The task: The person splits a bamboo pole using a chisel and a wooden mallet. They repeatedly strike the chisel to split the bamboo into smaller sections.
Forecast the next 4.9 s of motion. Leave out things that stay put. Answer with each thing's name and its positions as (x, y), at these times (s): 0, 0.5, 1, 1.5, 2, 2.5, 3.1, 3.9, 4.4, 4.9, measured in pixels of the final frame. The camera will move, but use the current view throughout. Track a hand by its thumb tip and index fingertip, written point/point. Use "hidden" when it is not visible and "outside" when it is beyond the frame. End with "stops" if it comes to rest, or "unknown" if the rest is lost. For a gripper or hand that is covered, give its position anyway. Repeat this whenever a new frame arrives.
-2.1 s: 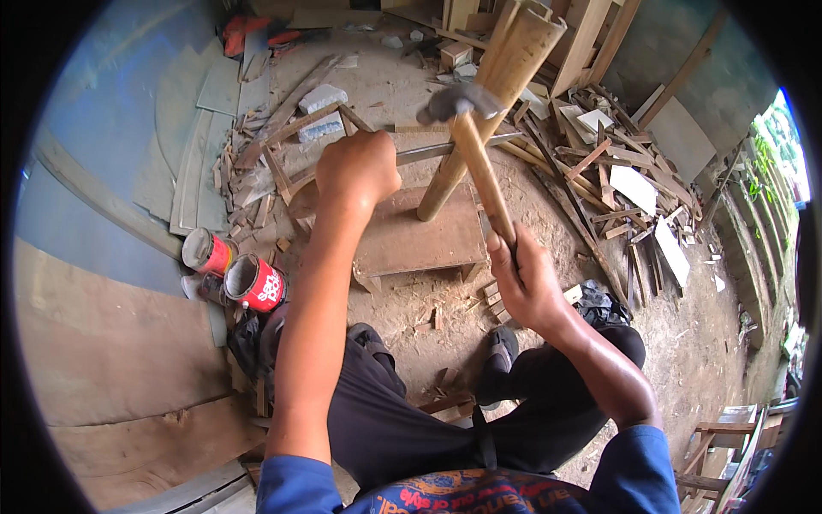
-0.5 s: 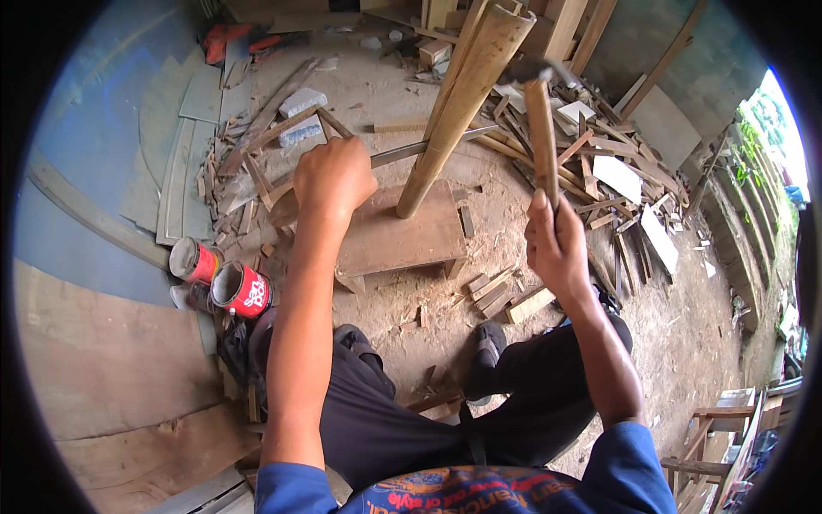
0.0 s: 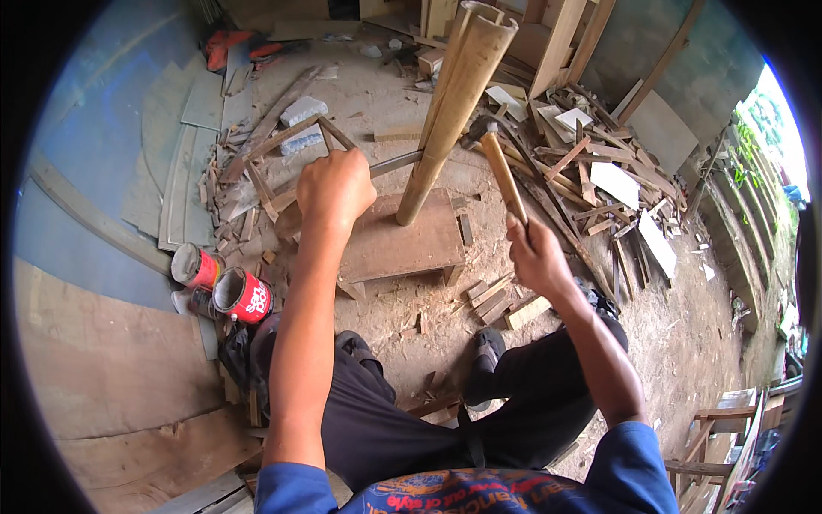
bamboo pole: (448, 113) (454, 125) (451, 119) (440, 118) (441, 116) (423, 114) (389, 113) (428, 109) (478, 118) (469, 123)
machete with wooden handle: (385, 166) (387, 168) (385, 166) (376, 169) (376, 166) (368, 165) (361, 163) (401, 125) (437, 138) (411, 148)
claw hammer: (502, 173) (539, 138) (524, 156) (498, 159) (531, 130) (489, 166) (542, 274) (514, 265) stops
pale wooden block used as a mallet: (528, 311) (528, 311) (528, 311) (528, 311) (528, 311) (528, 311) (528, 311) (578, 294) (583, 296) (777, 243)
left hand: (349, 183)/(349, 184) (352, 182)/(355, 182) (348, 182)/(350, 183) (343, 180)/(345, 180) (344, 179)/(344, 180) (336, 182)/(336, 182) (348, 184)/(323, 170) (379, 139)/(361, 122) (420, 153)/(403, 126) (383, 166)/(361, 148)
right hand: (513, 217)/(514, 240) (535, 193)/(531, 218) (507, 210)/(509, 232) (507, 202)/(508, 227) (509, 192)/(508, 215) (500, 206)/(504, 231) (552, 282)/(560, 294) (526, 307)/(535, 317) (521, 305)/(528, 314) (747, 228)/(745, 206)

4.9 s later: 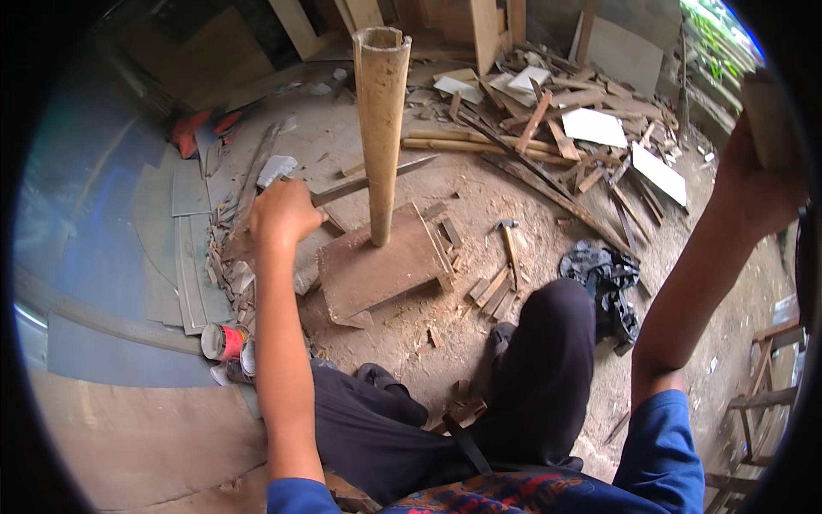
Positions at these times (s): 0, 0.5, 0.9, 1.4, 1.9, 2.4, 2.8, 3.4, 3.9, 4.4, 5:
bamboo pole: (381, 144) (362, 150) (361, 148) (338, 159) (356, 151) (409, 151) (381, 171) (372, 144) (365, 142) (364, 134) (319, 99)
machete with wooden handle: (337, 191) (323, 204) (324, 203) (306, 209) (311, 206) (350, 188) (338, 169) (338, 174) (328, 181) (327, 179) (320, 154)
pale wooden block used as a mallet: (771, 128) outside (406, 189) (477, 257) hidden (425, 49) (363, 126) (358, 87) (319, 114) (309, 59) (487, 186)
left hand: (317, 219)/(295, 210) (287, 231)/(286, 224) (290, 232)/(287, 224) (281, 246)/(263, 232) (288, 236)/(274, 223) (317, 208)/(312, 201) (320, 185)/(315, 179) (310, 195)/(308, 189) (302, 201)/(297, 200) (308, 197)/(304, 197) (326, 194)/(309, 201)
right hand: (718, 125)/(708, 96) (598, 76)/(580, 72) (420, 245)/(431, 230) (457, 331)/(460, 316) (517, 124)/(570, 13) (429, 204)/(456, 123) (405, 199)/(422, 168) (397, 159)/(404, 133) (340, 145)/(362, 110) (386, 97)/(389, 69) (488, 254)/(500, 229)

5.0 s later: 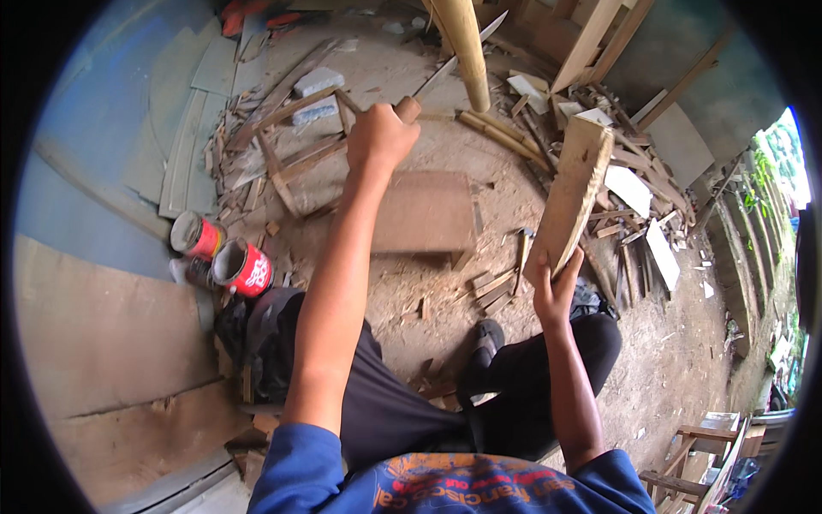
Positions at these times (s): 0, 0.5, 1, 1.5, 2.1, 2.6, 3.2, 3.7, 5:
bamboo pole: (462, 36) (429, 115) (437, 154) (402, 189) (357, 179) (176, 327) (236, 333) (245, 335) (284, 306)
machete with wooden handle: (430, 85) (375, 179) (404, 210) (377, 239) (378, 229) (226, 362) (272, 352) (281, 354) (313, 335)
pale wooden block used as a mallet: (569, 199) (514, 270) (485, 286) stops
square plywood offcut: hidden hidden (269, 488) (269, 488) (269, 488) (269, 488) (269, 488) (252, 493) (255, 484)
short pale wood strip: hidden hidden (298, 484) (298, 484) (298, 484) (298, 484) (301, 475) (275, 490) (279, 477)
crumpled black cloth bag: (250, 337) (250, 337) (250, 337) (250, 337) (250, 337) (250, 337) (250, 337) (250, 337) (273, 342)
left hand: (418, 126)/(390, 124) (386, 208)/(362, 211) (405, 239)/(389, 261) (364, 291)/(374, 290) (268, 413)/(265, 406) (270, 457)/(268, 456) (307, 460)/(297, 471) (289, 480)/(284, 489) (298, 328)/(287, 319)
right hand: (545, 257)/(561, 240) (517, 276)/(520, 289) (484, 219)/(476, 221) (373, 264)/(374, 261) (374, 244)/(379, 253) (230, 373)/(245, 377) (283, 359)/(295, 371) (287, 357)/(297, 369) (311, 336)/(319, 350)

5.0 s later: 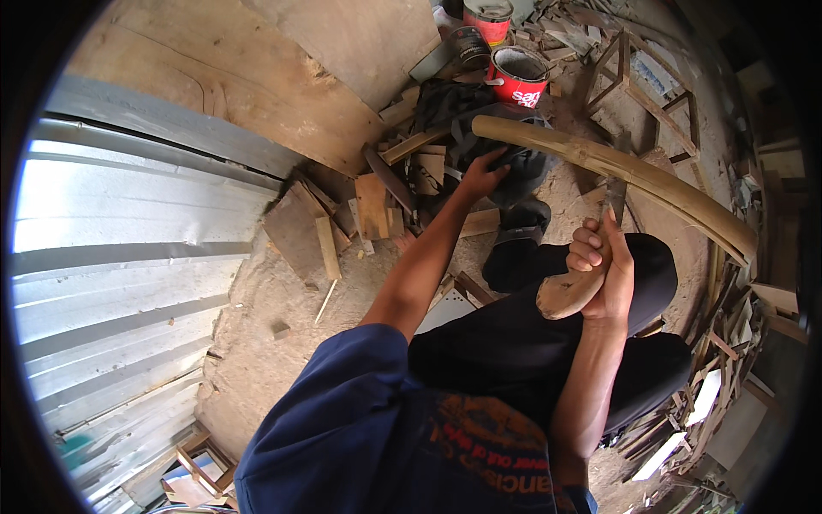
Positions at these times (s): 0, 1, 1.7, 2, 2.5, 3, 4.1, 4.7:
bamboo pole: (625, 168) (639, 172) (656, 180) (710, 198) (767, 277) (772, 300) hidden (772, 269)
machete with wooden handle: (613, 212) (606, 204) (608, 211) (665, 214) (729, 298) (733, 314) hidden (744, 301)
crumpled black cloth bag: (503, 154) (478, 146) (479, 149) (543, 127) stops
left hand: (508, 169)/(501, 151) (441, 166)/(438, 139) (433, 152)/(428, 143) (491, 103)/(484, 104) (654, 137)/(650, 136) (636, 236)/(628, 218) (629, 223)/(617, 203) (640, 236)/(629, 215)
right hand: (613, 211)/(594, 223) (599, 206)/(580, 220) (598, 204)/(581, 219) (651, 218)/(629, 235) (714, 307)/(705, 320) (716, 331)/(707, 338) (764, 378)/(758, 369) (727, 321)/(718, 345)

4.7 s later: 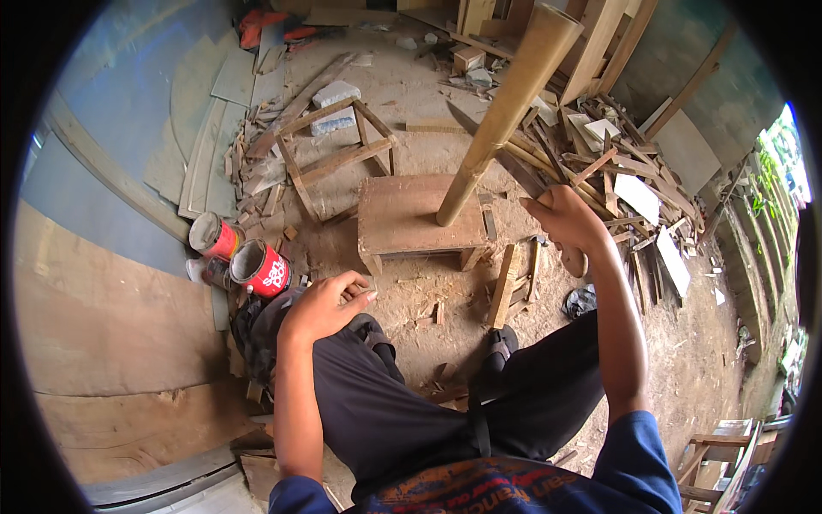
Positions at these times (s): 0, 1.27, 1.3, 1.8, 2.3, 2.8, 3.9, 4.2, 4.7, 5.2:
bamboo pole: (503, 116) (552, 96) (581, 88) (545, 126) (594, 84) (517, 129) (523, 144) (553, 126) (533, 133) (601, 82)
machete with wooden handle: (519, 171) (541, 163) (561, 147) (538, 186) (568, 147) (532, 195) (539, 189) (557, 192) (538, 205) (584, 151)
right hand: (527, 204)/(549, 223) (535, 189)/(545, 209) (551, 182)/(554, 202) (544, 204)/(554, 223) (561, 179)/(559, 195) (538, 219)/(550, 233) (538, 220)/(551, 241) (558, 216)/(561, 237) (544, 226)/(552, 244) (568, 184)/(563, 201)

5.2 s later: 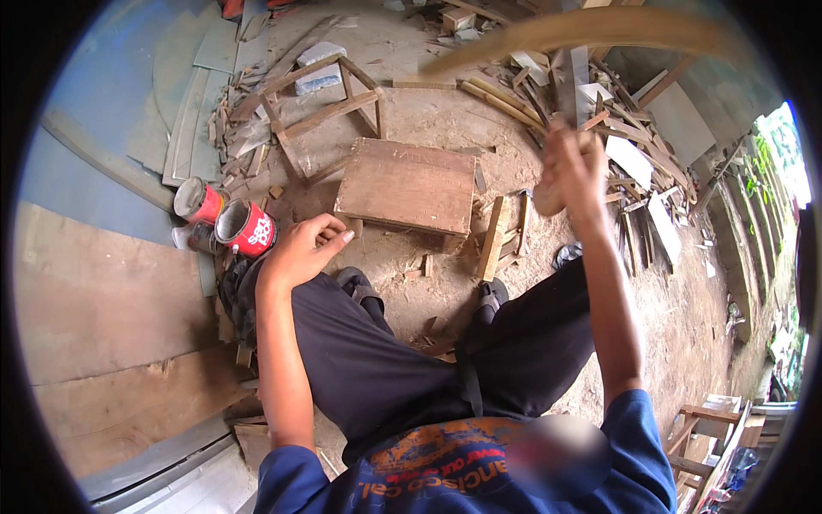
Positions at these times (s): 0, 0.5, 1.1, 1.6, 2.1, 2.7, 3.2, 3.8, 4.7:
bamboo pole: (591, 28) (496, 78) (484, 78) (517, 77) (468, 59) outside (490, 50) (481, 75) (590, 129)
machete with wooden handle: (574, 93) (501, 158) (501, 146) (466, 134) (465, 130) (567, 63) (503, 126) (488, 158) (577, 181)
left hand: (350, 234)/(340, 233) (350, 236)/(339, 234) (373, 144)/(364, 135) (450, 130)/(457, 144) (402, 133)/(397, 135) (364, 133)/(362, 133) (365, 136)/(366, 138) (360, 135)/(363, 137) (391, 212)/(387, 222)
right hand: (558, 124)/(553, 142) (507, 189)/(516, 207) (497, 181)/(513, 195) (463, 122)/(459, 148) (470, 136)/(453, 164) (550, 114)/(551, 125) (510, 162)/(515, 171) (496, 197)/(505, 202) (570, 204)/(564, 230)

